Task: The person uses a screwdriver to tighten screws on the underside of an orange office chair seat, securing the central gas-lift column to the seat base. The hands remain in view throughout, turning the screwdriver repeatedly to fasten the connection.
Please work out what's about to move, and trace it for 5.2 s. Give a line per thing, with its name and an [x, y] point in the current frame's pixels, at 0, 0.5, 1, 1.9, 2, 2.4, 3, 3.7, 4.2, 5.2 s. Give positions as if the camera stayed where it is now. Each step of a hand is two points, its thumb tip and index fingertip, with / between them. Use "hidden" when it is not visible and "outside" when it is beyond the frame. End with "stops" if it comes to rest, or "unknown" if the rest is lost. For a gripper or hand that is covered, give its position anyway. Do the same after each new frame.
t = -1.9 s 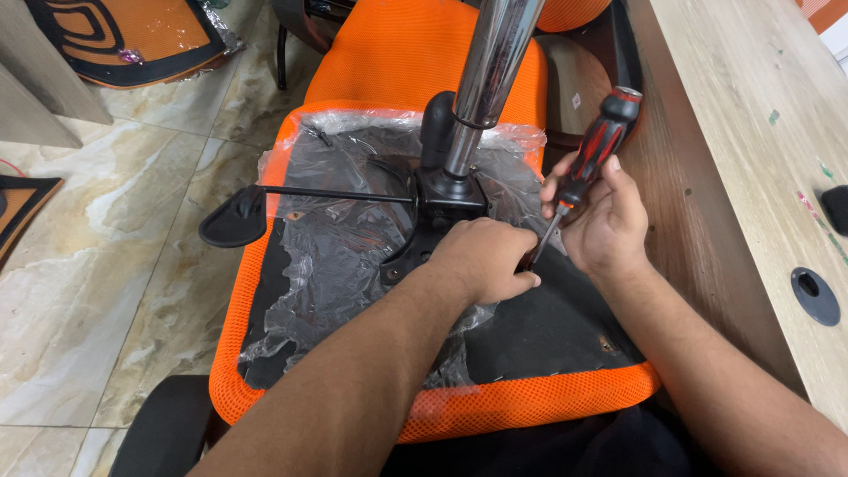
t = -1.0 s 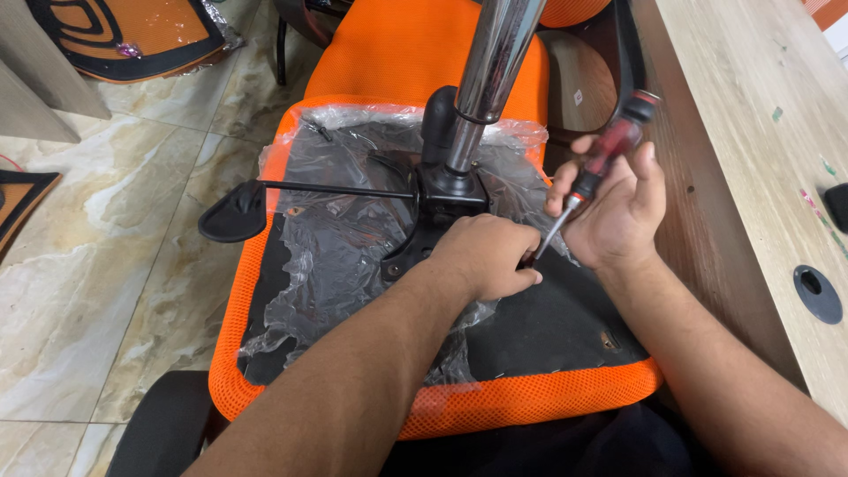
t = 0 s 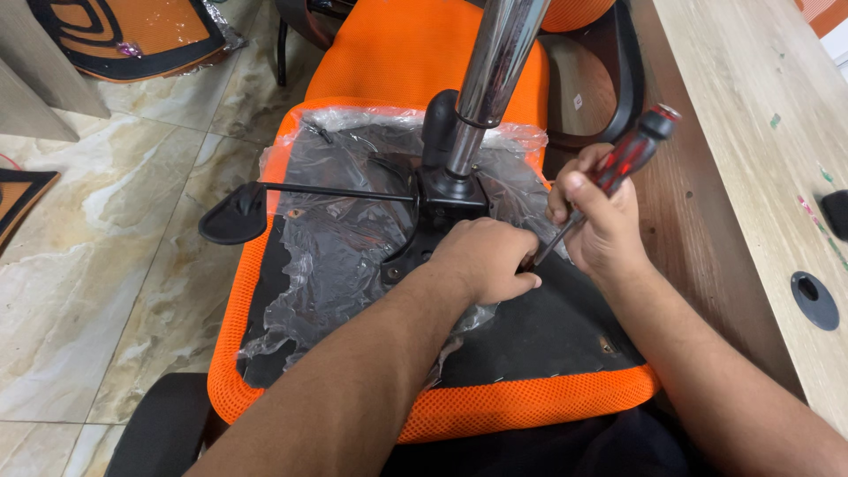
red and black screwdriver: [611, 174] [606, 173] [595, 170] [582, 167] [597, 172] [583, 168] [577, 167] [595, 173] [589, 171] [585, 170]
right hand: [577, 179]/[585, 167] [561, 183]/[582, 168] [559, 180]/[579, 164] [586, 175]/[570, 164] [570, 175]/[577, 171] [590, 177]/[568, 167] [579, 177]/[564, 164] [565, 178]/[581, 166] [577, 178]/[577, 163] [587, 176]/[568, 164]

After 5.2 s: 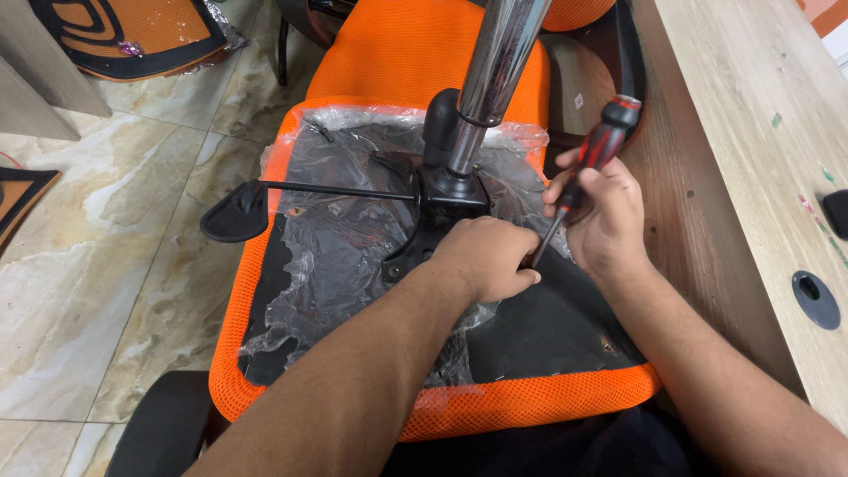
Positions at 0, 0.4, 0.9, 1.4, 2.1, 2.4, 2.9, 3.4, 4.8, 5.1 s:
red and black screwdriver: [587, 168] [596, 171] [602, 173] [609, 175] [600, 172] [591, 169] [594, 171] [581, 167] stops
right hand: [589, 175]/[570, 162] [599, 167]/[578, 165] [579, 169]/[580, 165] [583, 167]/[585, 181] [572, 176]/[582, 174] [602, 178]/[570, 166] [572, 178]/[578, 170] [579, 178]/[562, 167] [569, 184]/[576, 165] [566, 183]/[577, 163]

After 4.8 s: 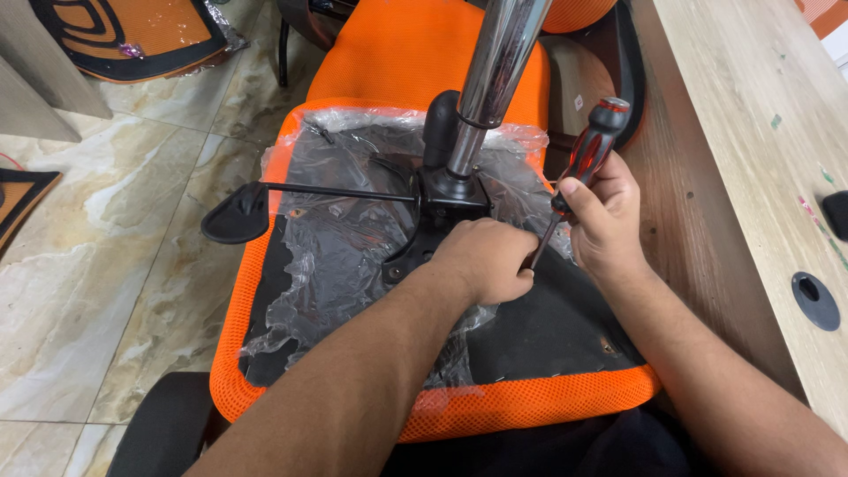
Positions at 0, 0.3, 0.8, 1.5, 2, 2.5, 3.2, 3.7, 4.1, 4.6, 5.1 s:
red and black screwdriver: [579, 171] [580, 169] [579, 169] [575, 169] [577, 169] [566, 168] [561, 167] [588, 168] stops
left hand: [522, 277]/[518, 270] [523, 276]/[519, 269] [532, 278]/[522, 266] [531, 277]/[521, 268] [529, 277]/[522, 271] [531, 279]/[517, 266] [534, 280]/[518, 265] [530, 278]/[522, 267] [531, 283]/[519, 272] [532, 282]/[520, 268] [507, 247]/[502, 219]
right hand: [567, 184]/[574, 166] [564, 184]/[575, 163] [566, 183]/[572, 166] [555, 185]/[559, 179] [546, 185]/[557, 181] [541, 190]/[548, 187] [543, 201]/[544, 187] [586, 180]/[570, 164] [611, 170]/[578, 156] [581, 169]/[581, 159] [613, 160]/[577, 149]

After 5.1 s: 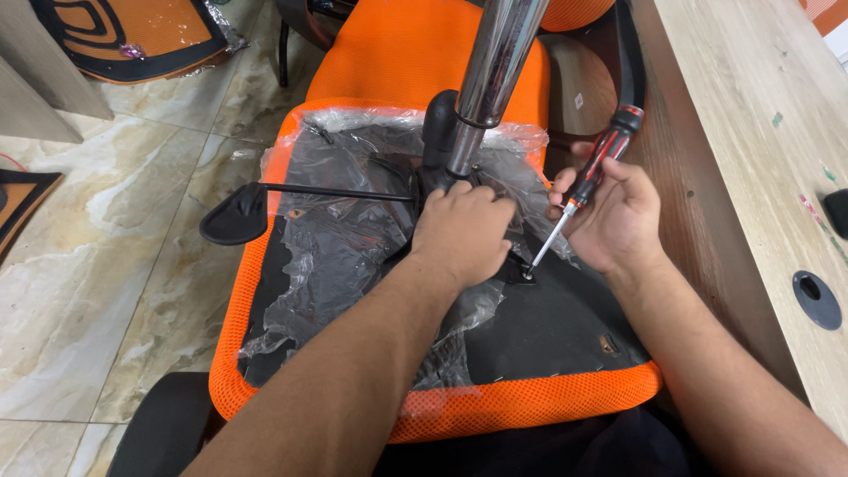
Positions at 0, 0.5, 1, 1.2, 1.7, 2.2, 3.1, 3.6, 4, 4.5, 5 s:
red and black screwdriver: [591, 174] [606, 181] [606, 178] [588, 173] [563, 172] [564, 169] [569, 171] stops
left hand: [506, 248]/[502, 220] [506, 224]/[499, 205] [483, 199]/[482, 195] [480, 205]/[472, 201] [471, 190]/[474, 174] [477, 192]/[452, 162] [477, 184]/[456, 155] [481, 173]/[474, 153] [477, 175]/[473, 149] [479, 175]/[467, 139] [482, 179]/[460, 137]
right hand: [612, 161]/[577, 150] [572, 181]/[594, 169] [629, 152]/[597, 179] [597, 151]/[581, 175] [559, 174]/[551, 173] [564, 167]/[558, 177] [571, 165]/[568, 171] [576, 166]/[562, 175] [586, 166]/[570, 151] [597, 164]/[581, 159] [593, 160]/[582, 164]

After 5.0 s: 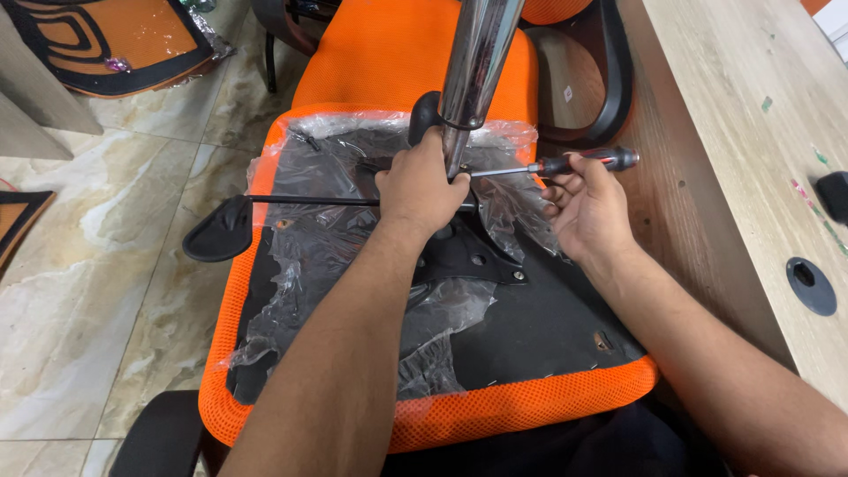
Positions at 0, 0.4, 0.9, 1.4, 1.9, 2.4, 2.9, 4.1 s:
left hand: [466, 181]/[442, 138] [465, 180]/[442, 143] [467, 176]/[438, 162] [464, 179]/[439, 164] [450, 177]/[440, 152] [438, 178]/[446, 162] [447, 184]/[445, 163] [433, 174]/[429, 169]
right hand: [578, 156]/[567, 160] [578, 157]/[571, 165] [577, 153]/[570, 165] [582, 150]/[572, 163] [576, 151]/[575, 161] [580, 154]/[580, 152] [580, 150]/[581, 152] [583, 157]/[584, 162]

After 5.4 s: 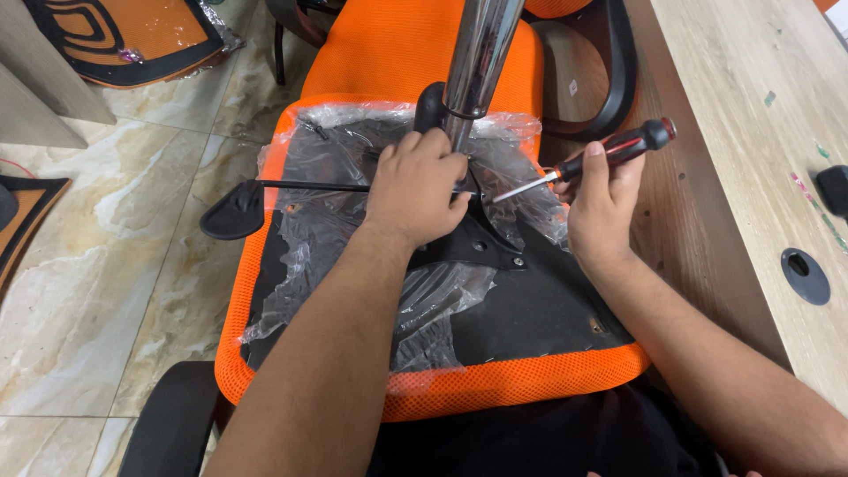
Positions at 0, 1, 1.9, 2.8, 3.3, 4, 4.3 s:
red and black screwdriver: [584, 162] [539, 179] [532, 187] [537, 196] [530, 192] [530, 180] [530, 172]
left hand: [465, 199]/[458, 180] [436, 156]/[427, 157] [453, 201]/[455, 196] [449, 213]/[439, 179] [446, 206]/[439, 184] [451, 200]/[443, 191] [453, 204]/[441, 194]
right hand: [596, 148]/[602, 149] [536, 182]/[556, 157] [537, 178]/[533, 174] [545, 183]/[547, 183] [535, 185]/[538, 180] [534, 179]/[538, 168] [550, 175]/[543, 155]

